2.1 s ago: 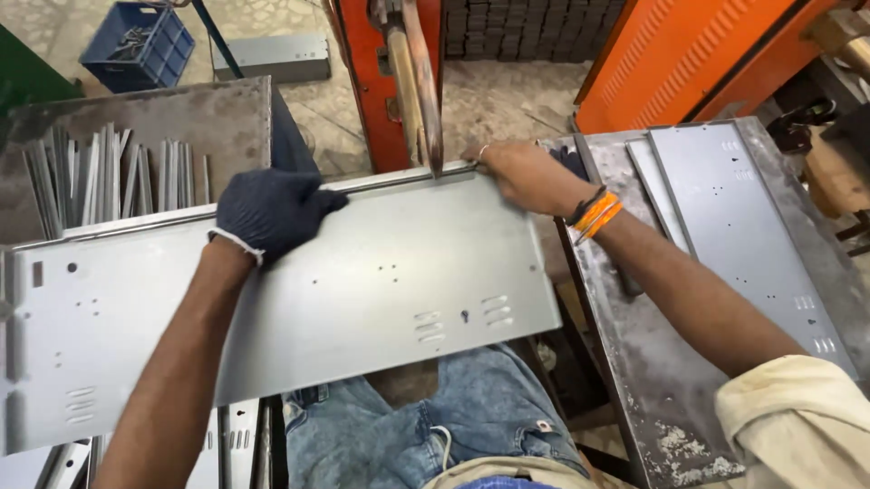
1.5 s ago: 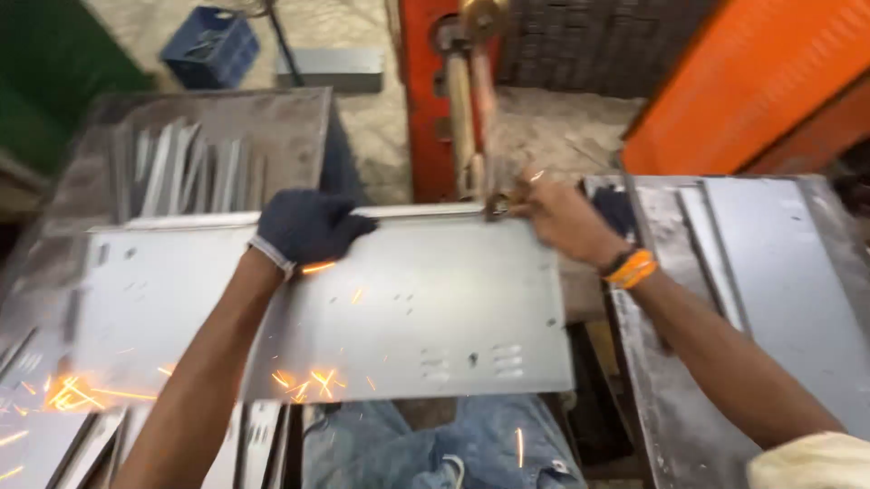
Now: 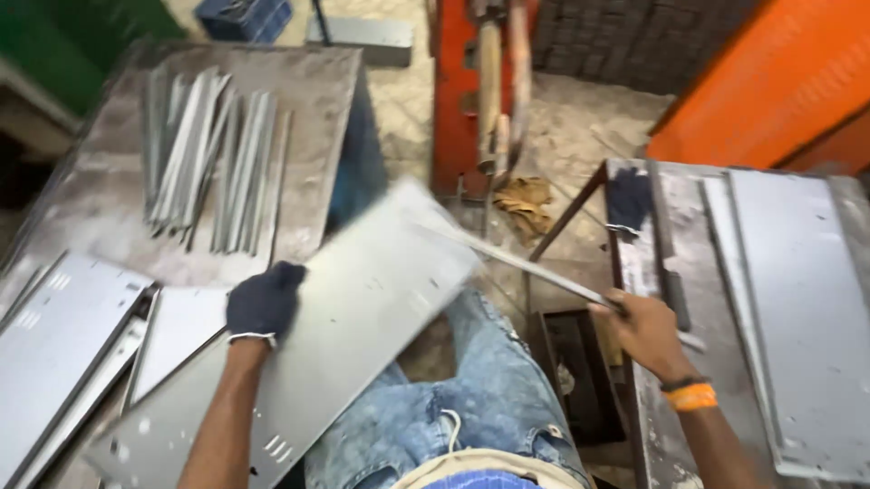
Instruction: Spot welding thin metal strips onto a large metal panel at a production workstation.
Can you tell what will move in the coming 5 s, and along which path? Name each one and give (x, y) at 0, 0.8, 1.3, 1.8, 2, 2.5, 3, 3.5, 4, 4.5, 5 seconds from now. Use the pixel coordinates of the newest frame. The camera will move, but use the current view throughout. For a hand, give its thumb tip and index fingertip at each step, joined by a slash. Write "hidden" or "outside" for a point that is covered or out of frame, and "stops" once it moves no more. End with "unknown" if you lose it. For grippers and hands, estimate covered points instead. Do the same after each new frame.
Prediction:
perforated metal panel: (299, 342) (226, 317) stops
perforated metal panel: (805, 312) (805, 312) (805, 312) (805, 312) (805, 312) (864, 244) (787, 201) (514, 194) (503, 184) (520, 182) (528, 195)
long thin metal guide bar: (557, 281) (462, 302) (781, 326) (761, 345) (783, 341) outside outside outside (550, 140) (574, 113) (579, 117)
left hand: (300, 273)/(295, 276) (420, 270)/(435, 269) (611, 311)/(617, 306) (604, 318)/(607, 320) (605, 317)/(608, 321) (649, 280)/(650, 277) (614, 260)/(602, 238) (514, 240)/(533, 213) (503, 244)/(526, 210) (442, 257)/(445, 240) (282, 244)/(269, 246)
right hand: (595, 313)/(609, 307) (507, 335)/(515, 321) (773, 304)/(776, 299) (725, 316)/(750, 319) (744, 321)/(767, 322) (859, 280)/outside outside outside (554, 142)/(561, 134) (564, 108)/(573, 109) (577, 114)/(595, 130)

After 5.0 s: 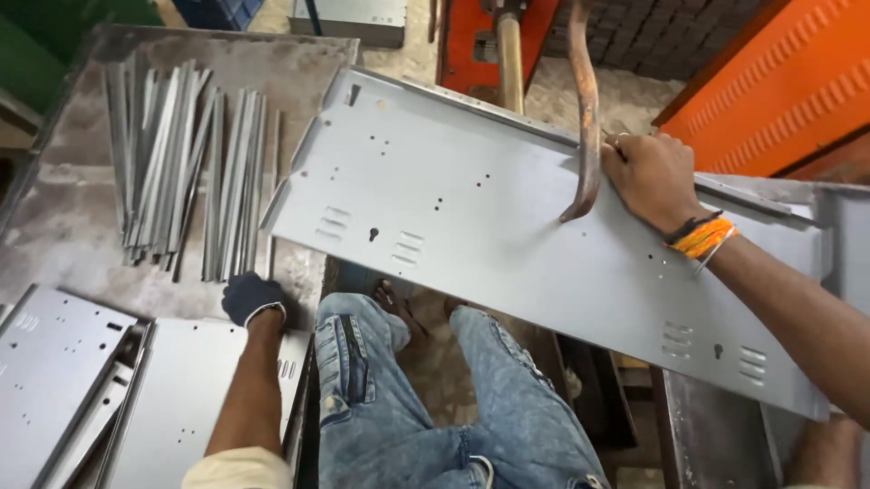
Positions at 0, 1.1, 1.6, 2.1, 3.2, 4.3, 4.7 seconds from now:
perforated metal panel: (551, 238) (533, 243) (533, 241) (534, 245) (536, 260) (550, 240) (545, 244)
long thin metal guide bar: (605, 152) (590, 158) (570, 150) (565, 149) (560, 157) stops
thin metal strip: hidden hidden (207, 145) (373, 237) (546, 190) (553, 149) (553, 150)
left hand: (266, 280)/(251, 283) (285, 269)/(272, 277) (183, 310)/(202, 302) (205, 218)/(204, 214) (437, 196)/(431, 193) (349, 161)/(348, 151) (350, 159)/(348, 147)
right hand: (603, 149)/(622, 165) (590, 156)/(610, 168) (582, 148)/(583, 144) (567, 144)/(572, 139) (575, 162)/(563, 145) (564, 161)/(577, 151) (564, 163)/(580, 156)

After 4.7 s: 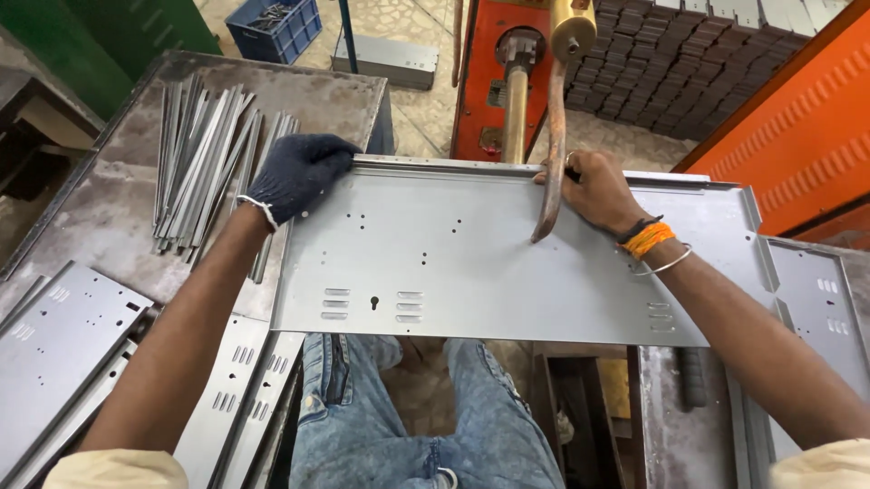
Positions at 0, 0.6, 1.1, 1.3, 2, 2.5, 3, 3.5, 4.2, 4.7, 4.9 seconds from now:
perforated metal panel: (517, 254) (514, 257) (511, 264) (507, 265) (504, 330) (573, 328) (599, 324) (667, 349) (667, 343) (486, 310) (447, 306)
long thin metal guide bar: (530, 177) (539, 180) (537, 181) (542, 182) (542, 240) (605, 241) (632, 245) (681, 255) (683, 256) (520, 221) (487, 222)
thin metal strip: (527, 170) (537, 173) (534, 174) (536, 175) (536, 233) (602, 233) (627, 237) (679, 247) (681, 248) (518, 215) (482, 215)
left hand: (348, 162)/(349, 152) (367, 163)/(377, 150) (359, 168)/(366, 157) (361, 170)/(367, 158) (345, 222)/(350, 213) (415, 220)/(421, 211) (432, 223)/(436, 218) (496, 211)/(488, 211) (508, 218)/(496, 215) (341, 196)/(322, 183) (396, 212)/(381, 186)
right hand: (539, 183)/(556, 179) (558, 177)/(561, 178) (570, 185)/(592, 187) (572, 184)/(595, 194) (573, 244)/(599, 254) (623, 245)/(664, 255) (639, 252)/(667, 239) (687, 259)/(718, 264) (685, 260)/(728, 272) (613, 241)/(626, 245) (575, 234)/(586, 243)

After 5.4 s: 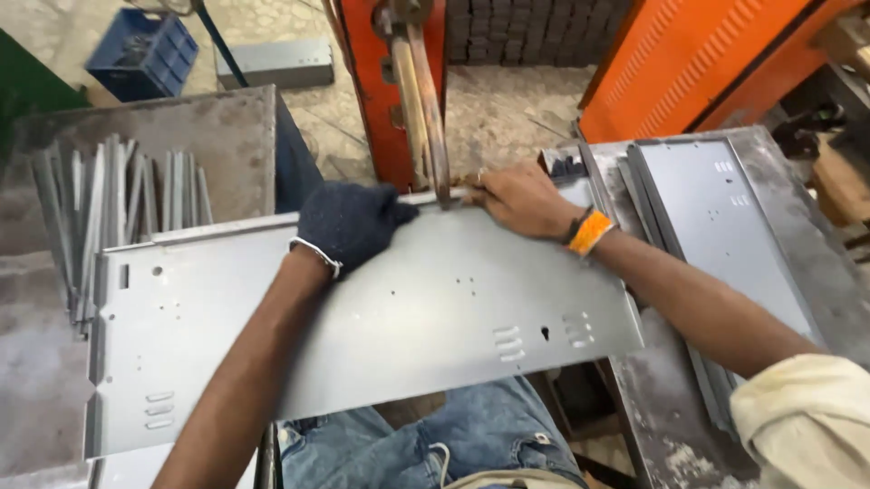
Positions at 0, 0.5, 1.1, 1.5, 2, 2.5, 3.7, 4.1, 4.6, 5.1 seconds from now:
perforated metal panel: (367, 312) (306, 313) (244, 335) (294, 400) (317, 431) (258, 453) (284, 377) (284, 377) (284, 377) hidden
perforated metal panel: (727, 258) (727, 258) (727, 258) (727, 258) (727, 258) (727, 258) (727, 258) (727, 258) (765, 267) (725, 193)
long thin metal guide bar: (401, 206) (360, 199) (322, 211) (349, 269) (390, 304) (475, 276) (469, 306) (690, 262) (752, 256) outside
thin metal strip: (356, 211) (292, 205) (256, 222) (295, 285) (329, 317) (287, 327) hidden hidden hidden hidden
left hand: (412, 208)/(389, 207) (369, 206)/(337, 211) (320, 225)/(289, 232) (360, 282)/(322, 288) (386, 323)/(363, 316) (324, 323)/(314, 314) (445, 294)/(464, 298) (561, 302)/(564, 298) (560, 305)/(563, 308) (611, 244)/(610, 227)
right hand: (466, 195)/(482, 192) (487, 184)/(499, 180) (493, 187)/(494, 186) (494, 228)/(497, 215) (450, 292)/(450, 278) (528, 281)/(536, 263) (482, 336)/(494, 315) (684, 250)/(684, 246) (713, 245)/(722, 236) (797, 224)/(805, 256)

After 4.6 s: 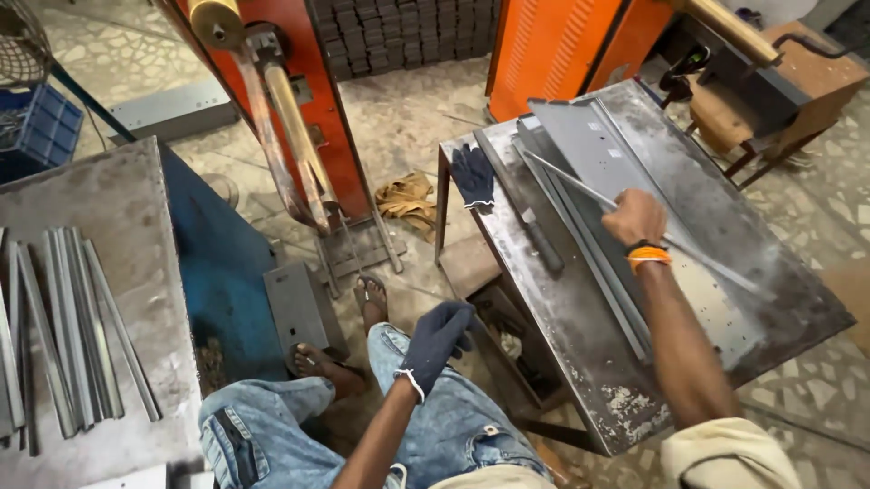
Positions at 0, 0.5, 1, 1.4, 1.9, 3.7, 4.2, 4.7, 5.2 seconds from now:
perforated metal panel: (646, 231) (543, 185) (447, 258) (236, 276) (198, 270) (286, 244) (267, 260) (259, 244) (258, 242)
long thin metal guide bar: (642, 220) (730, 160) (697, 191) (582, 157) (301, 184) (274, 160) (277, 167) (280, 157) (269, 163)
thin metal strip: (122, 329) (122, 329) (122, 329) (122, 329) (122, 329) hidden (258, 190) (280, 156) (273, 157)
left hand: (466, 311)/(474, 312) (491, 244)/(492, 226) (329, 340)/(326, 324) (303, 302)/(306, 274) (306, 316)/(304, 282) unknown
right hand: (608, 217)/(614, 207) (632, 195)/(649, 221) (696, 159)/(686, 178) (567, 160)/(554, 146) (311, 183)/(313, 164) (280, 151)/(283, 137) (283, 161)/(296, 153) (297, 154)/(295, 147) (276, 170)/(295, 154)

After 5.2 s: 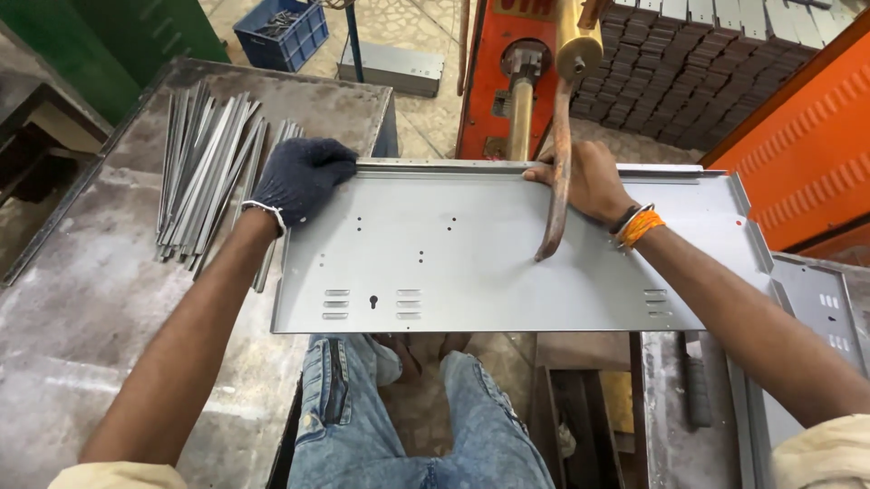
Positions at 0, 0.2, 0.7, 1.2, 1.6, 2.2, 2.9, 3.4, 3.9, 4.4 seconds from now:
perforated metal panel: (523, 249) (526, 251) (527, 253) (514, 261) (528, 334) (529, 336) (607, 357) (659, 363) (700, 371) (547, 341)
long thin metal guide bar: (530, 171) (529, 172) (536, 177) (535, 180) (558, 241) (561, 245) (638, 272) (667, 270) (699, 275) (582, 252)
thin metal strip: (527, 164) (526, 166) (532, 168) (531, 173) (552, 234) (555, 238) (633, 265) (666, 265) (699, 268) (577, 243)
left hand: (352, 170)/(352, 162) (350, 169)/(352, 156) (370, 170)/(364, 156) (355, 182)/(357, 172) (358, 230)/(365, 217) (366, 237)/(369, 222) (449, 241)/(442, 235) (492, 218)/(486, 223) (505, 215)/(517, 233) (407, 231)/(390, 223)
right hand: (528, 178)/(546, 171) (525, 176)/(538, 167) (522, 178)/(538, 172) (567, 180)/(585, 184) (584, 246)/(600, 248) (586, 257)/(600, 251) (640, 271)/(665, 269) (681, 273)/(723, 284) (711, 279)/(750, 280) (632, 264)/(653, 256)

